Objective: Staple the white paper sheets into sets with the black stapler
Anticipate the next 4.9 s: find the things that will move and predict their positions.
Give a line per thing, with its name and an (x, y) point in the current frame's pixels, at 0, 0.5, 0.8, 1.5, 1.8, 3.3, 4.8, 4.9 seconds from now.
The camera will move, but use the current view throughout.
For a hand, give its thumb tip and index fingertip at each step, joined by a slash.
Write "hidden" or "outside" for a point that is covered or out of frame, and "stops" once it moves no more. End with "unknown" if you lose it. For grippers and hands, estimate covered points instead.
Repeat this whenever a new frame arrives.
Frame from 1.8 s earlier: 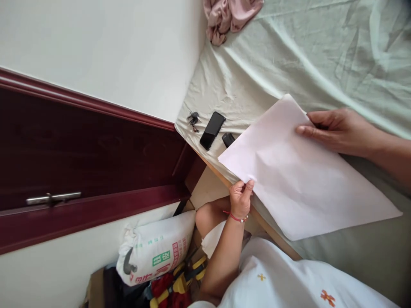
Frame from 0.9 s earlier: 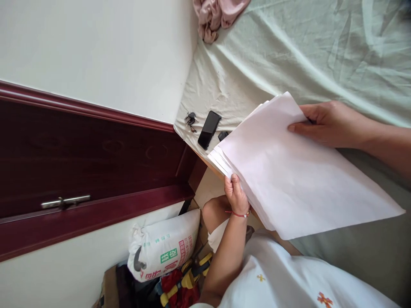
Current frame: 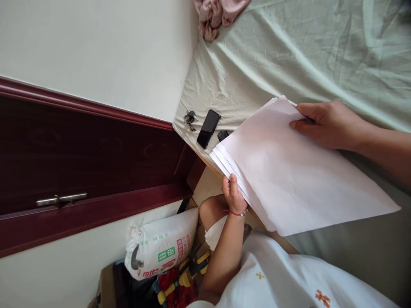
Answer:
stack of white paper sheets: (294, 169) (289, 165) (290, 165) (289, 165) (293, 167) (287, 166) stops
left hand: (231, 174)/(236, 173) (233, 173)/(236, 172) (233, 173)/(235, 173) (232, 173)/(235, 173) (231, 173)/(234, 173) (238, 173)/(235, 167) stops
right hand: (288, 123)/(302, 127) (287, 124)/(301, 126) (293, 122)/(301, 124) (293, 124)/(308, 122) (297, 122)/(308, 122) (296, 123)/(300, 123) (290, 120)/(290, 119) (290, 121)/(291, 119)

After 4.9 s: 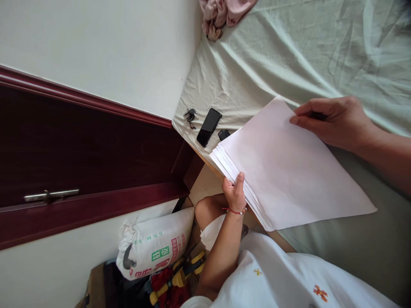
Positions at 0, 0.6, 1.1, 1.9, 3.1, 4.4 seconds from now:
stack of white paper sheets: (286, 168) (283, 171) (285, 168) (287, 169) (287, 169) (226, 141)
left hand: (241, 172)/(239, 170) (241, 172)/(239, 168) (235, 173)/(239, 173) (232, 173)/(238, 176) (243, 173)/(244, 174) (204, 157)/(204, 153)
right hand: (292, 121)/(292, 120) (290, 121)/(291, 103) (294, 124)/(291, 124) (294, 124)/(292, 124) (295, 124)/(293, 126) (284, 145)/(285, 155)

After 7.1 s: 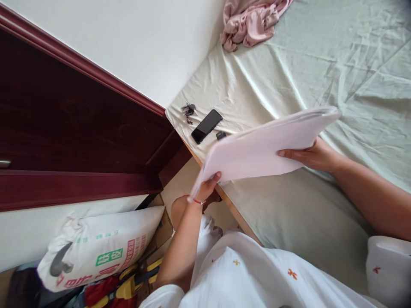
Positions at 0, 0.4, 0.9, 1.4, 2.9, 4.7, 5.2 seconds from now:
stack of white paper sheets: (263, 150) (255, 143) (271, 178) (296, 196) (292, 194) (297, 194) (290, 185)
left hand: (221, 175)/(222, 170) (216, 172)/(218, 183) (221, 184)/(216, 203) (243, 177)/(234, 185) unknown
right hand: (279, 155)/(274, 147) (279, 150)/(276, 145) (295, 147)/(286, 145) (280, 156)/(283, 161) (284, 146)/(296, 152) (285, 144)/(295, 152) (286, 142)/(292, 150)

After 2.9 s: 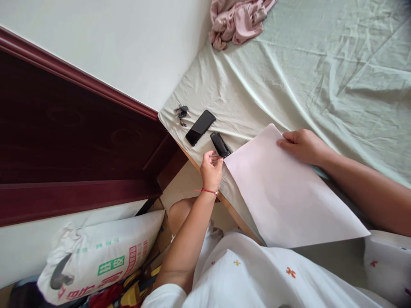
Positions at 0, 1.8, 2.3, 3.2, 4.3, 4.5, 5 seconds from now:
stack of white paper sheets: (289, 191) (294, 191) (287, 182) (296, 181) (295, 180) (285, 165) (288, 186)
right hand: (279, 143)/(290, 148) (279, 141)/(290, 148) (280, 138)/(287, 146) (284, 134)/(283, 137) (282, 134)/(283, 138) (287, 127)/(289, 129) (280, 135)/(282, 135)

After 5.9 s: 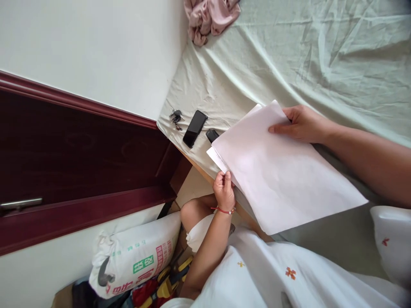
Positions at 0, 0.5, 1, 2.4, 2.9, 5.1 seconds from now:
left hand: (229, 171)/(229, 178) (229, 170)/(225, 172) (231, 173)/(230, 172) (223, 173)/(224, 171) (229, 173)/(227, 171) (236, 174)/(227, 164)
right hand: (267, 132)/(267, 129) (269, 131)/(269, 132) (268, 134)/(270, 135) (269, 128)/(265, 127) (266, 131)/(265, 125) (264, 139)/(260, 122)

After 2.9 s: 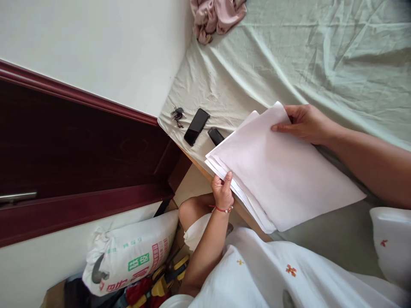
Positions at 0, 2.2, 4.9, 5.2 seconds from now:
stack of white paper sheets: (281, 169) (279, 171) (245, 138) (240, 132)
left hand: (231, 171)/(228, 169) (238, 173)/(229, 162) (220, 172)/(211, 164) (217, 164)/(213, 159)
right hand: (270, 131)/(268, 125) (268, 138)/(263, 121) (272, 150)/(265, 138) (271, 148)/(265, 135)

